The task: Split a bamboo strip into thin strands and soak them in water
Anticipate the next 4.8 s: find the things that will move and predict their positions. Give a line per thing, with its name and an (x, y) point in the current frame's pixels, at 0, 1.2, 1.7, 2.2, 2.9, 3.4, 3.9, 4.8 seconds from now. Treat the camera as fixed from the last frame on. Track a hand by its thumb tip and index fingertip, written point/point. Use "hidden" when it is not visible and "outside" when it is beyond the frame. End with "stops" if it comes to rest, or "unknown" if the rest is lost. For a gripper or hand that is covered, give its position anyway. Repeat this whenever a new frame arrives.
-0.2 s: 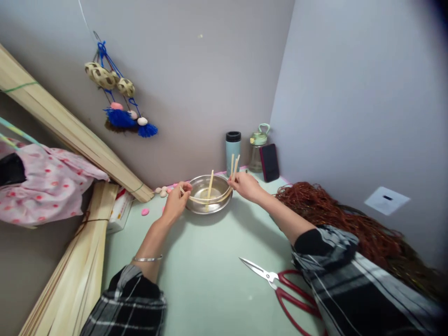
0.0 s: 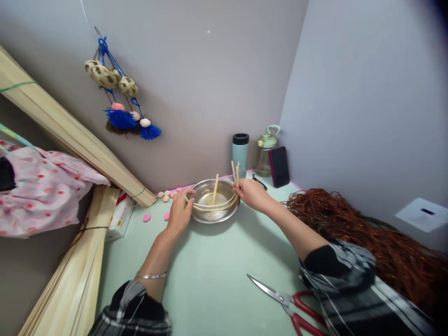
bunch of long thin bamboo strips: (218, 206) (218, 199) (227, 195) (224, 199) (245, 190) (252, 159) (255, 157) (252, 150)
left hand: (192, 199)/(196, 194) (191, 203)/(192, 202) (186, 201)/(188, 194) (190, 202)/(194, 200) (186, 202)/(189, 197) (189, 198)/(193, 196) (185, 193)/(188, 190) (184, 191)/(187, 188)
right hand: (235, 189)/(234, 193) (233, 190)/(230, 192) (247, 179)/(244, 179) (234, 186)/(231, 188) (249, 176)/(249, 181) (229, 172)/(233, 176) (227, 172)/(230, 176) (232, 168)/(231, 171)

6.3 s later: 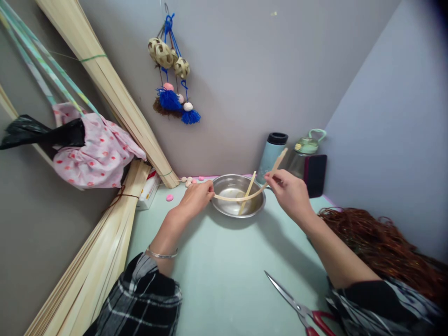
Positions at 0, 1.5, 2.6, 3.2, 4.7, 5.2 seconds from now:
bunch of long thin bamboo strips: (251, 196) (242, 173) (235, 205) (234, 202) (202, 178) (204, 181)
left hand: (211, 193)/(211, 196) (216, 168)/(217, 167) (221, 190)/(225, 189) (218, 186)/(220, 185) (202, 170)/(202, 172) (203, 171)/(203, 173)
right hand: (266, 177)/(264, 180) (278, 169)/(277, 172) (254, 191)/(251, 193) (257, 186)/(257, 186) (257, 185)/(257, 188) (259, 188)/(254, 188)

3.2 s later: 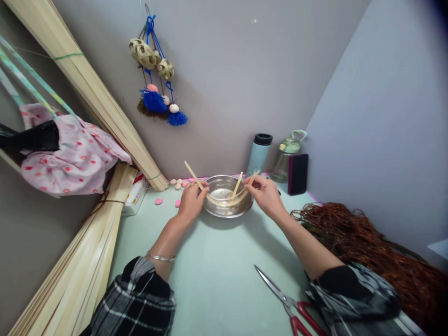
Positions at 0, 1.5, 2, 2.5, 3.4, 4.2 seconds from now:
bunch of long thin bamboo strips: (223, 203) (190, 180) (192, 183) (207, 198) (202, 192) (207, 198)
left hand: (207, 187)/(209, 186) (190, 172)/(191, 174) (191, 173)/(191, 175) (204, 186)/(209, 186) (201, 181)/(203, 181) (207, 186)/(209, 185)
right hand: (245, 186)/(245, 186) (245, 185)/(245, 188) (247, 188)/(242, 188) (250, 185)/(245, 187) (234, 200)/(234, 207) (245, 184)/(247, 188)

